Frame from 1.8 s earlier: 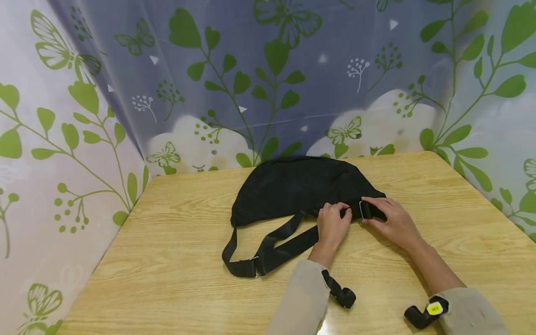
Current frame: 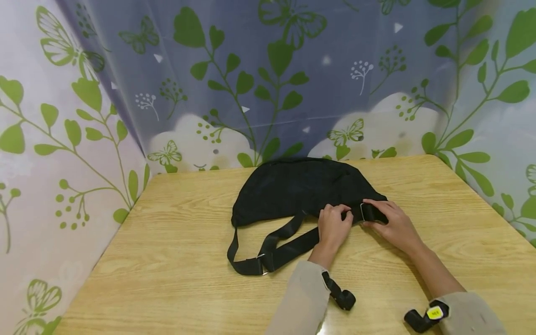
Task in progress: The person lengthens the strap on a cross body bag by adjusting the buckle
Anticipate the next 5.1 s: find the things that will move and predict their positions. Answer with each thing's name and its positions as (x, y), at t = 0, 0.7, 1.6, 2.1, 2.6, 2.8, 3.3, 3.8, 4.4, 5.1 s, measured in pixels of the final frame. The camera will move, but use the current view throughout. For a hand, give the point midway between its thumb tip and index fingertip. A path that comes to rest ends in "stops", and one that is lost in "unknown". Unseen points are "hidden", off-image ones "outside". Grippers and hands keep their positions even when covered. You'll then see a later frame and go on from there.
left hand: (347, 208) (345, 209) (345, 209) (350, 208) (350, 207) (359, 210) (356, 212) stops
right hand: (360, 211) (361, 211) (360, 211) (358, 214) (364, 212) (364, 212) (365, 210) (371, 208) (364, 210) (370, 208)

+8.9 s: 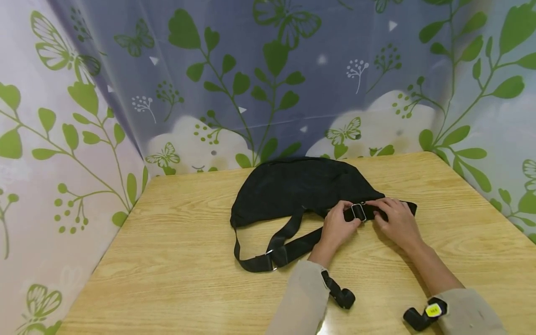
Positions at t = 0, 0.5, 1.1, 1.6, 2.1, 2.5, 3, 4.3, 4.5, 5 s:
right hand: (366, 206) (356, 213) stops

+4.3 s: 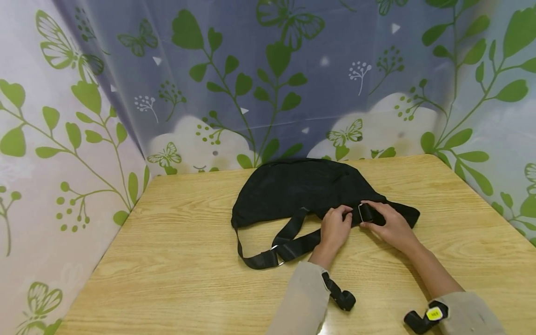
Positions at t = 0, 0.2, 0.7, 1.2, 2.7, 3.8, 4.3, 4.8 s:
left hand: (348, 209) (349, 209) (348, 209) (349, 209) (348, 209) (359, 210) (356, 215) (355, 215)

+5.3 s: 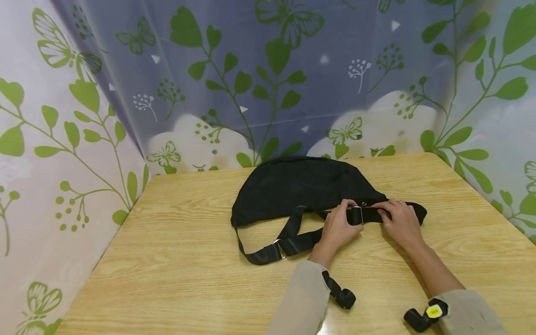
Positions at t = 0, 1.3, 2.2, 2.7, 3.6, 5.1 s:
right hand: (370, 207) (371, 208) (356, 213) (356, 212) stops

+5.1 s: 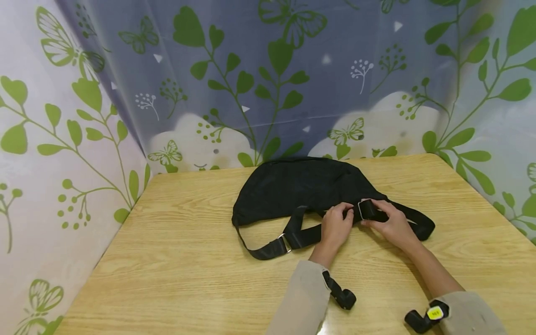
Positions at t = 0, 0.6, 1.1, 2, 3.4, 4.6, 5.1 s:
left hand: (349, 206) (350, 206) (350, 206) (351, 206) (351, 207) (356, 214) (355, 214)

